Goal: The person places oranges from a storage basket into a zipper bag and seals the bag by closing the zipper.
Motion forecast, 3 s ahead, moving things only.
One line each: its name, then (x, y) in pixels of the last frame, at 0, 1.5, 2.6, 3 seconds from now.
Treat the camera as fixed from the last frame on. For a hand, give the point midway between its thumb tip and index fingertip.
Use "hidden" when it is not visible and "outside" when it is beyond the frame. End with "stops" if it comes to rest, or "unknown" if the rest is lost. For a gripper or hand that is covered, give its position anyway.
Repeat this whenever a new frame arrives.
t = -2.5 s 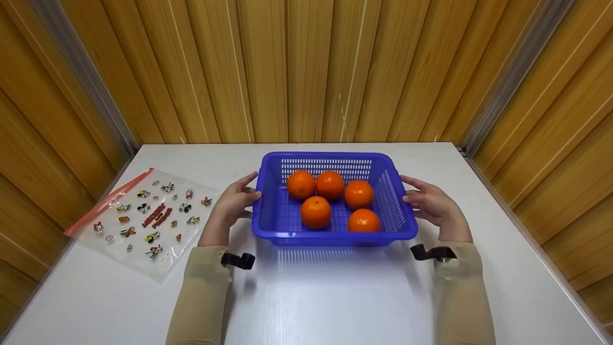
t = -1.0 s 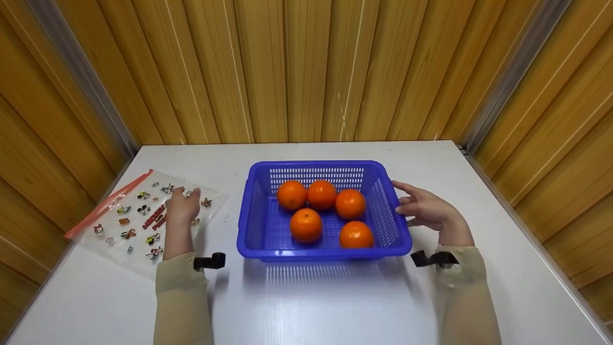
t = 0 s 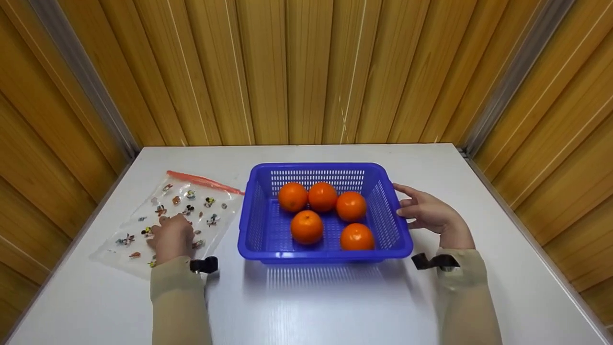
clear printed zipper bag: (172, 222) (162, 232) (168, 225) (178, 220)
left hand: (189, 233) (211, 214) (199, 194) (214, 187)
right hand: (399, 201) (398, 201) (400, 200) (380, 183)

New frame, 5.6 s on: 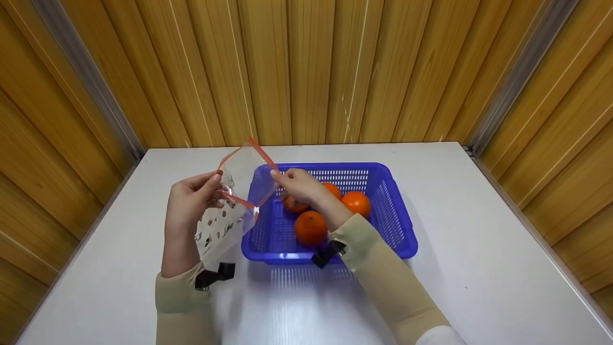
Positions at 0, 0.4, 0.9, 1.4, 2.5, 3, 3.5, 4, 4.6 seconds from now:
orange: (310, 228) (310, 228) (310, 228) (308, 229) (304, 192) (272, 172) (249, 189) (248, 198) (215, 222)
left hand: (226, 177) (225, 177) (227, 177) (228, 178) (227, 180) (227, 179) (226, 181) (227, 183) (210, 174)
right hand: (281, 184) (302, 196) (303, 219) (304, 231) (305, 191) (275, 175) (248, 189) (270, 184) (275, 190)

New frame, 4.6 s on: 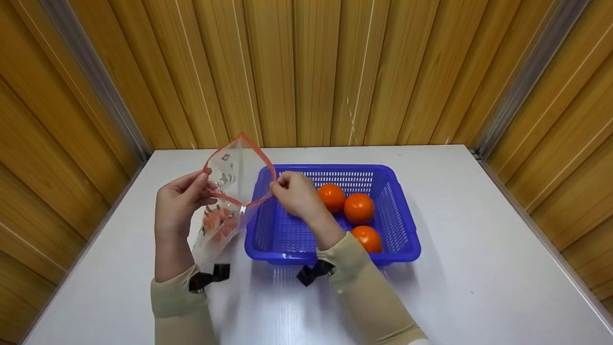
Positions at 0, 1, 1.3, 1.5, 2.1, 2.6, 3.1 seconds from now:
orange: (365, 241) (365, 241) (365, 241) (365, 241) (363, 239) (361, 237) (352, 227)
right hand: (278, 191) (314, 216) (337, 224) (350, 227) (357, 240) (356, 241) (351, 226)

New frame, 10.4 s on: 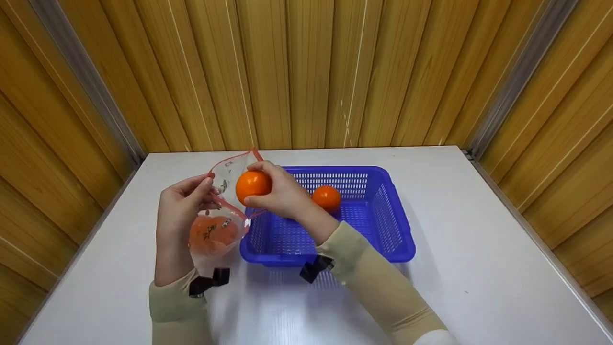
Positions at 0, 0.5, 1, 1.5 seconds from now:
orange: (223, 231) (223, 232) (218, 244) (218, 244)
orange: (254, 188) (243, 198) (229, 213) (230, 211)
right hand: (252, 187) (250, 193) (257, 188) (268, 180)

